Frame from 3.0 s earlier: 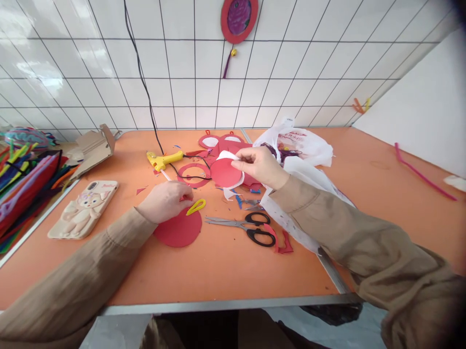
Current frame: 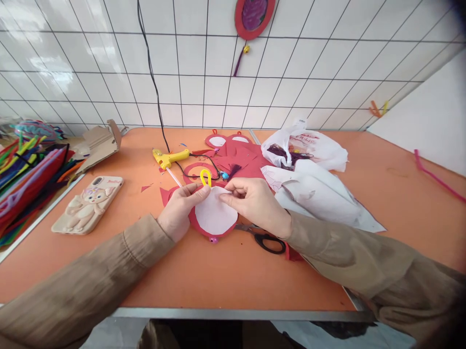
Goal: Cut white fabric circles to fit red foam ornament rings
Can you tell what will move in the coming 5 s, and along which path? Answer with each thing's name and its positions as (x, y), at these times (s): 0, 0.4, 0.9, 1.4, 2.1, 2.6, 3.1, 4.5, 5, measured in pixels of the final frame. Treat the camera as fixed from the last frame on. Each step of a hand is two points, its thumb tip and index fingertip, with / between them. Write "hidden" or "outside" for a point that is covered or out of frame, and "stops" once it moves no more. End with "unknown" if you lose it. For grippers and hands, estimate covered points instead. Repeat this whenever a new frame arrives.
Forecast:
white fabric circle: (216, 211) (215, 214) (212, 212) (213, 213) (213, 216) (213, 217) (214, 205) (257, 244) (253, 207)
large red foam disc with yellow loop and bell: (213, 215) (214, 216) (213, 215) (214, 215) (215, 217) (216, 217) (215, 207) (211, 250) (217, 196)
left hand: (216, 185)/(212, 192) (222, 196)/(213, 194) (223, 200)/(212, 195) (225, 201)/(214, 195) (223, 198)/(218, 193) (222, 196)/(214, 193) (214, 185)/(212, 193) (222, 203)/(223, 211) (230, 206)/(232, 191)
right hand: (219, 195)/(225, 200) (218, 197)/(223, 201) (222, 201)/(227, 204) (224, 201)/(244, 208) (222, 194)/(227, 196) (225, 199)/(234, 204) (225, 190)/(236, 196) (219, 218)/(223, 221) (238, 178)/(232, 180)

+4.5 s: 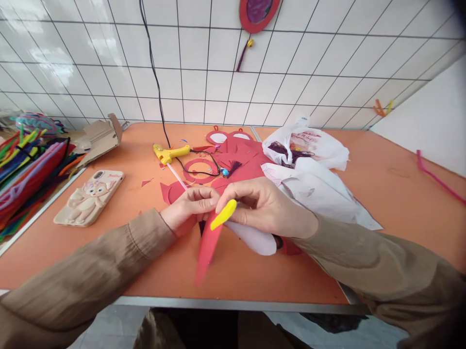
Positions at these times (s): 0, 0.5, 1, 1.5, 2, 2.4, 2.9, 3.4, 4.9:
white fabric circle: (255, 238) (251, 202) (238, 203) (226, 193) (219, 201) (220, 199) (220, 198) (220, 195) (217, 192)
large red foam disc with yellow loop and bell: (209, 242) (216, 190) (206, 185) (206, 187) (216, 195) stops
left hand: (222, 197)/(222, 205) (229, 201)/(231, 186) (209, 171)/(212, 176) (206, 171)/(212, 174) (207, 172)/(231, 186) (201, 170)/(224, 179) (222, 189)/(226, 193) (223, 190)/(225, 190) (199, 167)/(226, 174)
right hand: (218, 212)/(221, 215) (237, 173)/(232, 176) (232, 183)/(223, 175) (234, 180)/(223, 176) (227, 181)/(218, 180) (229, 179)/(224, 184) (229, 178)/(228, 185) (228, 178)/(234, 184) (225, 178)/(236, 184)

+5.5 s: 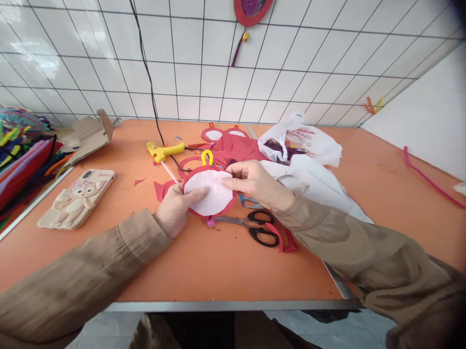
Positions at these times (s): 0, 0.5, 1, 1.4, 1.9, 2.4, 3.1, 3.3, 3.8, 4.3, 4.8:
white fabric circle: (209, 192) (208, 192) (210, 191) (209, 191) (208, 192) (203, 186) (199, 183) (199, 182) (198, 182) stops
large red foam disc with yellow loop and bell: (208, 192) (208, 192) (209, 191) (209, 191) (208, 193) (203, 188) (199, 184) (199, 184) (198, 184) stops
black-handled scissors: (249, 224) (249, 224) (249, 224) (249, 224) (249, 224) (244, 227) (243, 235) (251, 238) (248, 186) stops
left hand: (216, 187)/(215, 185) (190, 162)/(212, 173) (209, 185)/(209, 187) (180, 157)/(211, 173) (212, 186)/(209, 187) (207, 182)/(203, 183) (203, 176)/(199, 177) (204, 177)/(199, 179) (202, 176)/(198, 179) stops
right hand: (217, 183)/(232, 187) (219, 183)/(238, 187) (218, 182)/(236, 186) (219, 181)/(234, 186) (218, 178)/(231, 186) (274, 232)/(264, 234) (268, 227)/(255, 233) (266, 245)/(248, 240) (268, 215)/(235, 197) (260, 197)/(244, 199) (259, 199)/(242, 202)

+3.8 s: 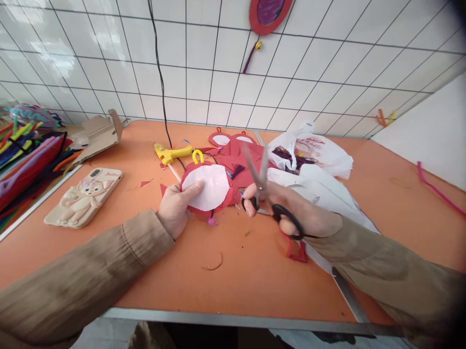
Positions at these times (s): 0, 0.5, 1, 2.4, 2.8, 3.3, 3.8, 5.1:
right hand: (284, 227)/(246, 205) (274, 208)/(255, 208) (273, 209)/(252, 210) (278, 218)/(252, 209) (265, 220)/(246, 206) (263, 218)/(252, 210) (265, 214)/(254, 211) (257, 216)/(252, 212)

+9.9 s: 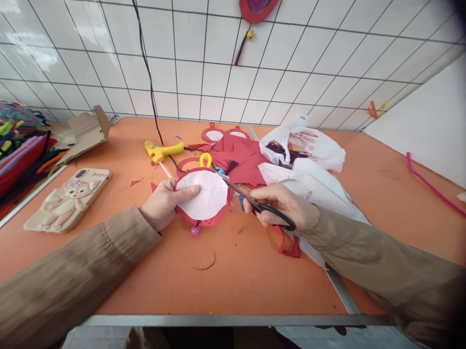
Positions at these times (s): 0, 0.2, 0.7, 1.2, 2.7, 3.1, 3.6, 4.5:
white fabric circle: (202, 195) (203, 195) (203, 195) (202, 194) (185, 177) stops
large red foam disc with yellow loop and bell: (202, 197) (203, 197) (202, 197) (202, 196) (185, 179) stops
black-handled scissors: (253, 202) (254, 202) (253, 202) (255, 197) (235, 234) (231, 233) (217, 283) (277, 222)
left hand: (205, 187)/(205, 189) (205, 187)/(205, 191) (204, 188)/(205, 192) (205, 188)/(204, 193) (187, 173)/(183, 171) stops
right hand: (254, 218)/(251, 215) (254, 217)/(253, 215) (250, 219)/(253, 216) (257, 212)/(250, 210) (247, 233)/(239, 232) (242, 232)/(234, 229) (232, 298)/(219, 284) (269, 225)/(277, 233)

